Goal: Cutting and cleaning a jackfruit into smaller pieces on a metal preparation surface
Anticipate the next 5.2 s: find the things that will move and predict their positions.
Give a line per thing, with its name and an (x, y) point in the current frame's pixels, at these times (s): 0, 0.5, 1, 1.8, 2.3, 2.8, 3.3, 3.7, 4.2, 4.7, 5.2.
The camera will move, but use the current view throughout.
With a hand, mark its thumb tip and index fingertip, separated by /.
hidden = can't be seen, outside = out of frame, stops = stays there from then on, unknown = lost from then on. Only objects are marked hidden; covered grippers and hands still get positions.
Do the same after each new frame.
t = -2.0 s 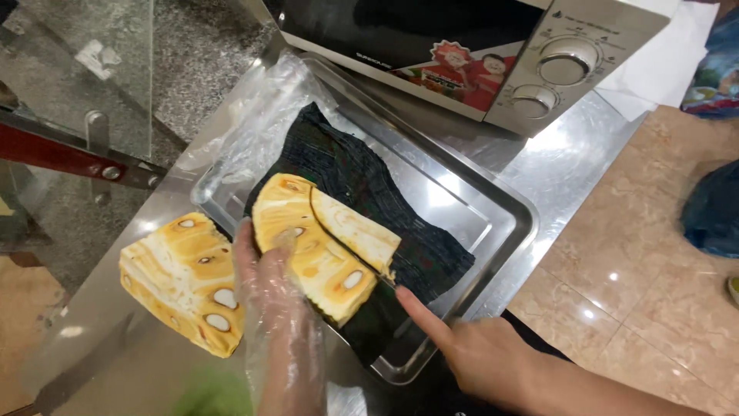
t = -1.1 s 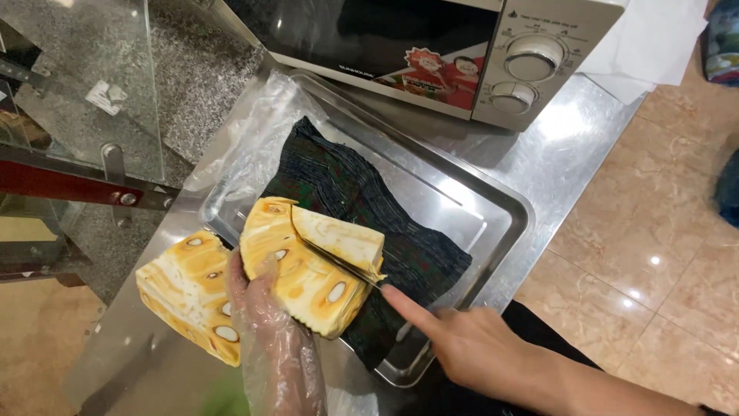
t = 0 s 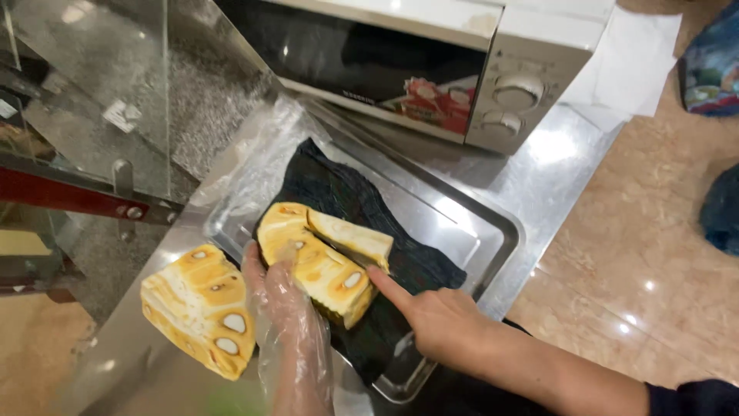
jackfruit wedge: (320, 258) (318, 254) (316, 263) (312, 293) (326, 265) (326, 267) (327, 264) (331, 262) (330, 258) stops
dark-bladed knife: (364, 261) (364, 260) (370, 274) (424, 274) (402, 284) (395, 286) (380, 297) (374, 291) (383, 282) (380, 279) (380, 272)
left hand: (281, 258)/(250, 238) (278, 261)/(251, 238) (278, 263)/(250, 247) (268, 305)/(260, 291) (300, 267)/(257, 264) (303, 266)/(254, 263) (305, 267)/(256, 259) (309, 260)/(264, 247) (313, 264)/(271, 249) (308, 258)/(263, 249) (301, 260)/(258, 250)
right hand: (423, 316)/(368, 262) (431, 323)/(372, 268) (445, 325)/(387, 276) (487, 330)/(448, 273) (479, 348)/(432, 287) (493, 360)/(433, 301) (473, 366)/(416, 313) (460, 364)/(405, 304) (471, 362)/(408, 301) (461, 351)/(402, 291) (459, 337)/(398, 284)

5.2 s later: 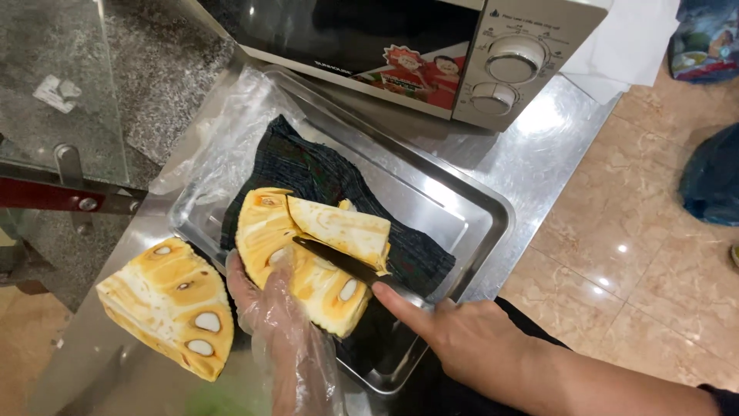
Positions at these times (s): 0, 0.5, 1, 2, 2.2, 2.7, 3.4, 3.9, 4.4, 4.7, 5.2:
jackfruit wedge: (309, 255) (311, 259) (304, 291) (304, 295) (304, 296) (306, 289) (282, 259) (289, 257) (287, 265) (290, 266) (282, 269)
dark-bladed knife: (364, 273) (379, 276) (452, 234) (408, 297) (403, 312) (393, 322) (376, 290) (372, 288) (378, 293) (353, 278) (372, 279)
left hand: (278, 264)/(231, 254) (274, 274)/(232, 258) (265, 307)/(234, 292) (302, 289)/(256, 283) (300, 287)/(257, 277) (301, 295)/(269, 273) (259, 279)/(238, 266) (299, 275)/(240, 241) (309, 272)/(240, 240) (313, 287)/(247, 250) (296, 297)/(241, 258)
right hand: (448, 339)/(384, 286) (475, 335)/(410, 284) (518, 304)/(476, 227) (481, 341)/(431, 283) (475, 354)/(422, 297) (466, 367)/(410, 310) (450, 337)/(397, 279) (449, 330)/(391, 277) (464, 334)/(402, 276) (444, 335)/(383, 275) (449, 342)/(400, 280)

